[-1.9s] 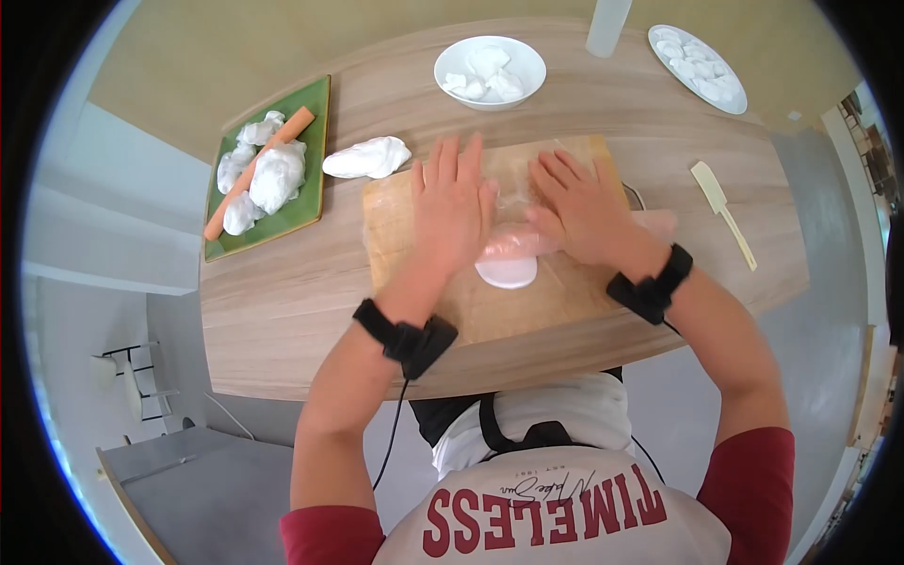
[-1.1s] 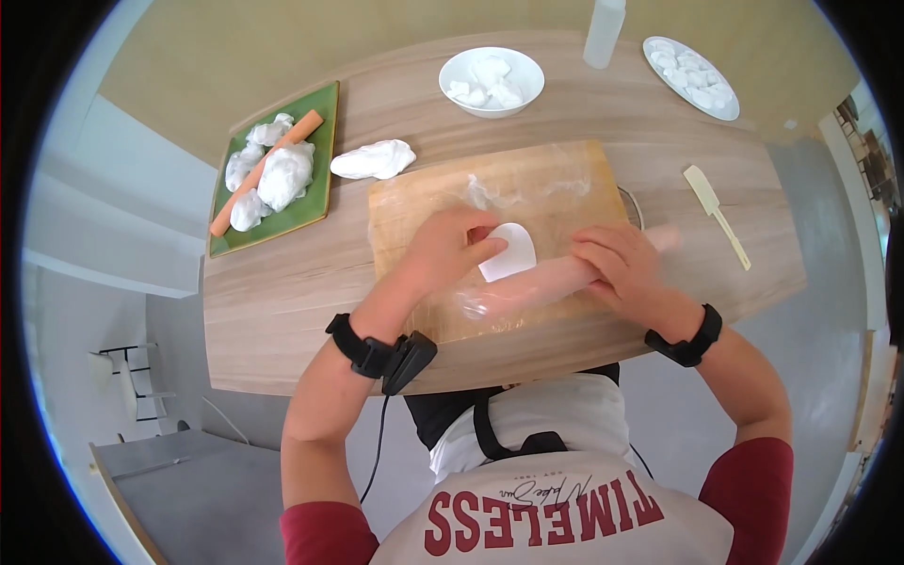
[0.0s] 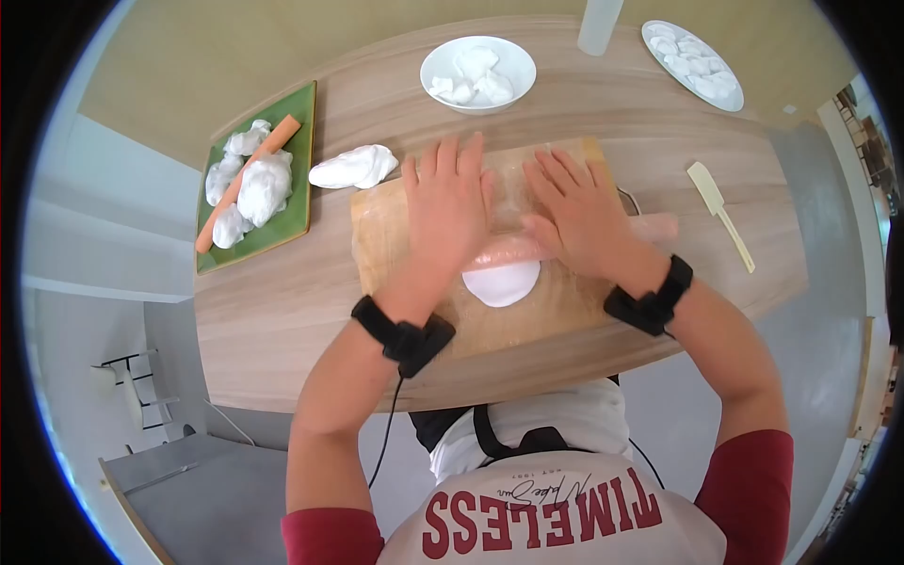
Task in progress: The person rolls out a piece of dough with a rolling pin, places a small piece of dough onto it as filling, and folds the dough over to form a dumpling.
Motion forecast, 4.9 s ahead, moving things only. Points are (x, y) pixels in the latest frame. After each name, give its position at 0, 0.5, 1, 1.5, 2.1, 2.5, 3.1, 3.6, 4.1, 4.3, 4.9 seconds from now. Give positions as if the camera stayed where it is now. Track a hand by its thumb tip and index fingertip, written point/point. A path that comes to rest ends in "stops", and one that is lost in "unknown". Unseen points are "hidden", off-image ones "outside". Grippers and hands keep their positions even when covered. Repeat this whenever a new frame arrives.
plastic-wrapped rolling pin: (565, 242) (573, 284) (559, 237) (574, 297) (625, 246) (593, 280) (586, 230) (593, 293) (589, 246) (595, 286) (655, 266)
flat white dough disc: (500, 274) (500, 274) (500, 274) (500, 274) (501, 250) (506, 269) (506, 269) (506, 269) (506, 269) (506, 269) (515, 254)
left hand: (482, 178)/(476, 136) (503, 276)/(498, 217) (481, 178)/(465, 132) (485, 275)/(483, 230) (493, 249)/(482, 243) (445, 276)/(443, 255) (511, 174)/(500, 143) (536, 315)/(539, 253) (523, 212)/(514, 169) (522, 267)/(519, 222) (500, 249)/(493, 242)
right hand: (531, 224)/(535, 168) (550, 318)/(547, 246) (524, 210)/(525, 158) (566, 324)/(553, 281) (637, 271)/(639, 232) (600, 295)/(590, 265) (558, 192)/(560, 146) (574, 333)/(576, 264) (559, 224)/(563, 171) (575, 308)/(572, 260) (654, 284)/(665, 246)

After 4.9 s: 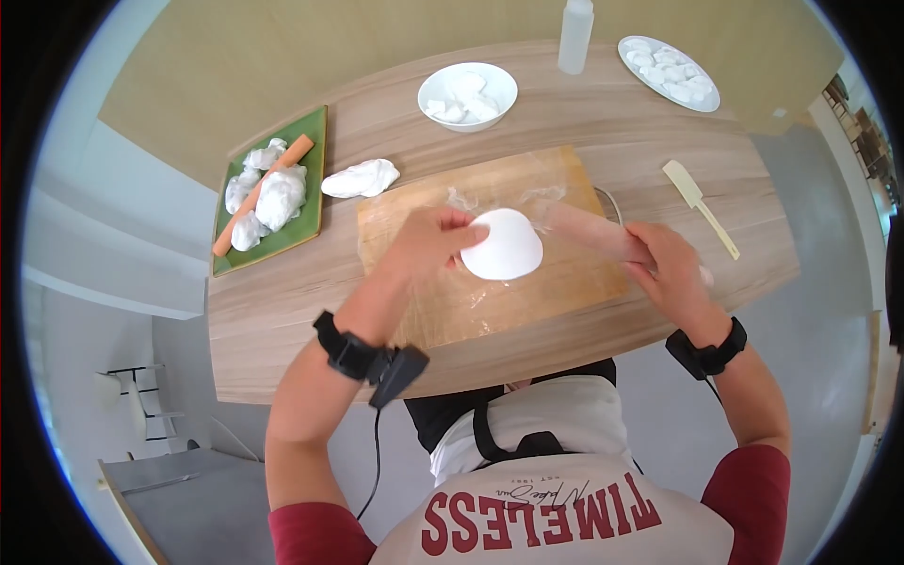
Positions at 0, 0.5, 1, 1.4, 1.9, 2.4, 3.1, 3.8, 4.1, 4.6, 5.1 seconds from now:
plastic-wrapped rolling pin: (627, 246) (584, 278) (573, 230) (580, 287) (576, 246) (579, 288) (620, 233) (581, 257) (569, 220) (586, 265) (567, 219)
flat white dough disc: (501, 246) (505, 267) (505, 267) (505, 267) (505, 267) (505, 267) (496, 243) (497, 263) stops
left hand: (486, 239)/(482, 236) (492, 270)/(488, 247) (504, 177)/(495, 165) (524, 301)/(527, 246) (518, 221)/(511, 175) (488, 246)/(490, 221) (482, 223)/(481, 211) (524, 264)/(521, 223) (497, 191)/(492, 159) (556, 317)/(559, 255) (508, 191)/(496, 158)
right hand: (629, 264)/(632, 226) (576, 297)/(563, 268) (541, 200)/(548, 162) (552, 337)/(554, 269) (544, 239)/(544, 188) (567, 318)/(558, 270) (628, 254)/(625, 216) (562, 272)/(555, 230) (526, 187)/(523, 148) (564, 300)/(561, 249) (522, 187)/(521, 153)

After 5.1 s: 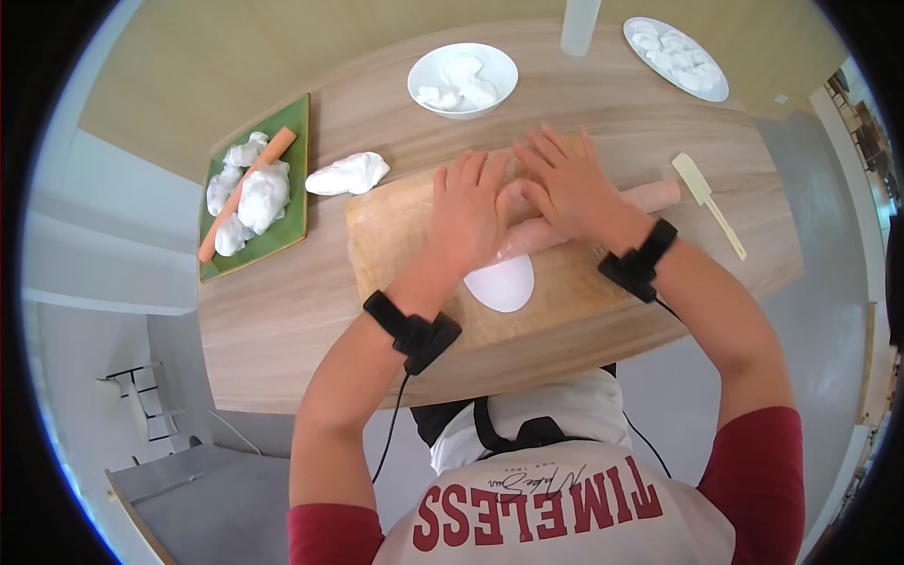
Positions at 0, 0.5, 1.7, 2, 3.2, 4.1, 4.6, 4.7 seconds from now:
plastic-wrapped rolling pin: (575, 223) (603, 305) (594, 268) (582, 223) (597, 264) (593, 256) (603, 289) (615, 280)
left hand: (511, 192)/(498, 154) (498, 257)/(505, 227) (532, 267)/(536, 224) (516, 185)/(509, 146) (566, 312)/(561, 243) (567, 280)/(556, 214) (483, 253)/(491, 233) (488, 254)/(491, 233)
right hand: (526, 187)/(525, 148) (594, 332)/(580, 301) (565, 289)/(554, 249) (529, 192)/(526, 146) (558, 305)/(554, 250) (546, 277)/(547, 220) (610, 300)/(600, 271) (621, 296)/(615, 265)

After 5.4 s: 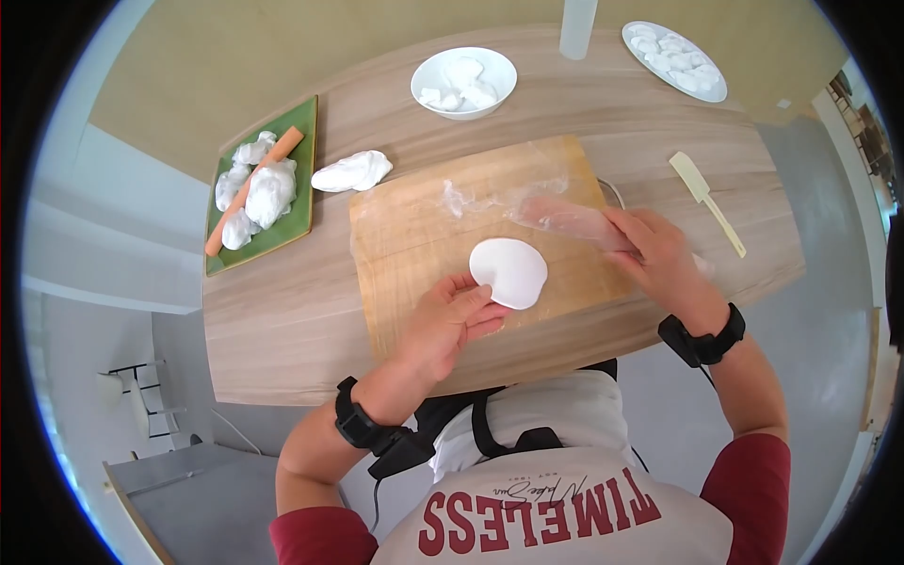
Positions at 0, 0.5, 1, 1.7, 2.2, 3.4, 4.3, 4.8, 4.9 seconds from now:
plastic-wrapped rolling pin: (616, 234) (599, 266) (600, 254) (602, 292) (605, 298) (639, 250) (596, 262) (593, 218) (592, 228)
flat white dough disc: (508, 273) (503, 267) (503, 267) (503, 267) (503, 267) (498, 247) (501, 256) stops
left hand: (486, 279)/(486, 274) (468, 298)/(467, 283) (545, 221)/(543, 176) (551, 316)/(557, 254) (555, 329)/(550, 262) (482, 248)/(490, 254) (528, 261)/(526, 216) (529, 171)/(525, 131) (536, 192)/(533, 147)
right hand: (616, 257)/(611, 214) (598, 280)/(588, 244) (569, 252)/(574, 203) (568, 335)/(569, 272) (568, 347)/(570, 286) (630, 260)/(630, 223) (575, 286)/(565, 252) (546, 189)/(547, 145) (546, 210)/(550, 164)

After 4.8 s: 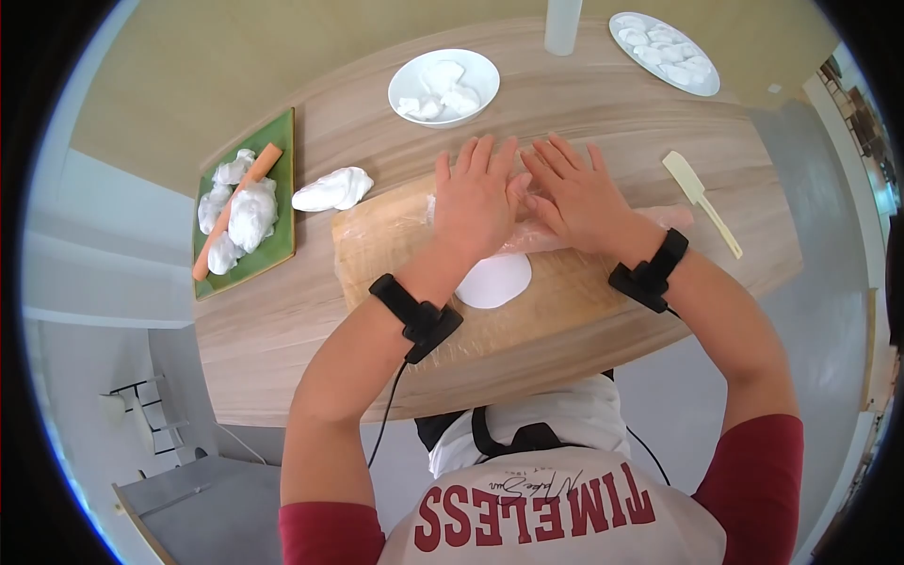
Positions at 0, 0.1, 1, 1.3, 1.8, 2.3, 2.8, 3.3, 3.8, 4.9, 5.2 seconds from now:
plastic-wrapped rolling pin: (585, 230) (584, 242) (584, 262) (588, 277) (591, 285) (617, 288) (584, 236) (600, 267) (600, 270) (578, 227) (584, 254)
left hand: (516, 183)/(511, 140) (524, 206)/(519, 157) (543, 264)/(541, 201) (560, 317)/(561, 241) (568, 334)/(571, 263) (469, 265)/(484, 238) (531, 223)/(520, 188) (572, 315)/(566, 254) (576, 329)/(572, 261) (515, 182)/(502, 141) (537, 251)/(531, 196)
right hand: (534, 202)/(534, 154) (535, 224)/(538, 174) (544, 269)/(538, 216) (551, 308)/(543, 255) (552, 320)/(547, 267) (605, 309)/(594, 280) (555, 252)/(546, 224) (579, 289)/(583, 241) (577, 298)/(574, 250) (525, 200)/(527, 161) (540, 263)/(537, 214)

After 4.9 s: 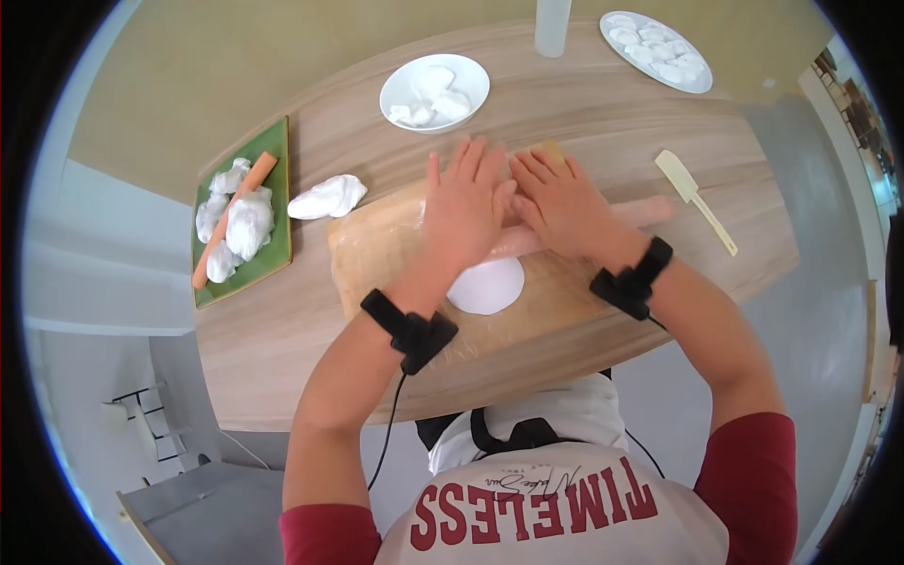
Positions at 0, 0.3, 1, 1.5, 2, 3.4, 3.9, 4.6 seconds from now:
plastic-wrapped rolling pin: (571, 230) (576, 256) (570, 242) (581, 302) (631, 277) (584, 300) (579, 258) (577, 250)
left hand: (507, 187)/(494, 147) (530, 255)/(523, 201) (528, 226)/(515, 170) (471, 274)/(473, 230) (475, 257)/(478, 242) (528, 289)/(523, 242) (521, 218)/(518, 175) (528, 211)/(518, 156)
right hand: (517, 204)/(518, 165) (533, 267)/(529, 218) (520, 230)/(518, 180) (555, 329)/(542, 294) (631, 290)/(629, 258) (550, 316)/(539, 286) (533, 244)/(535, 197) (530, 225)/(530, 178)

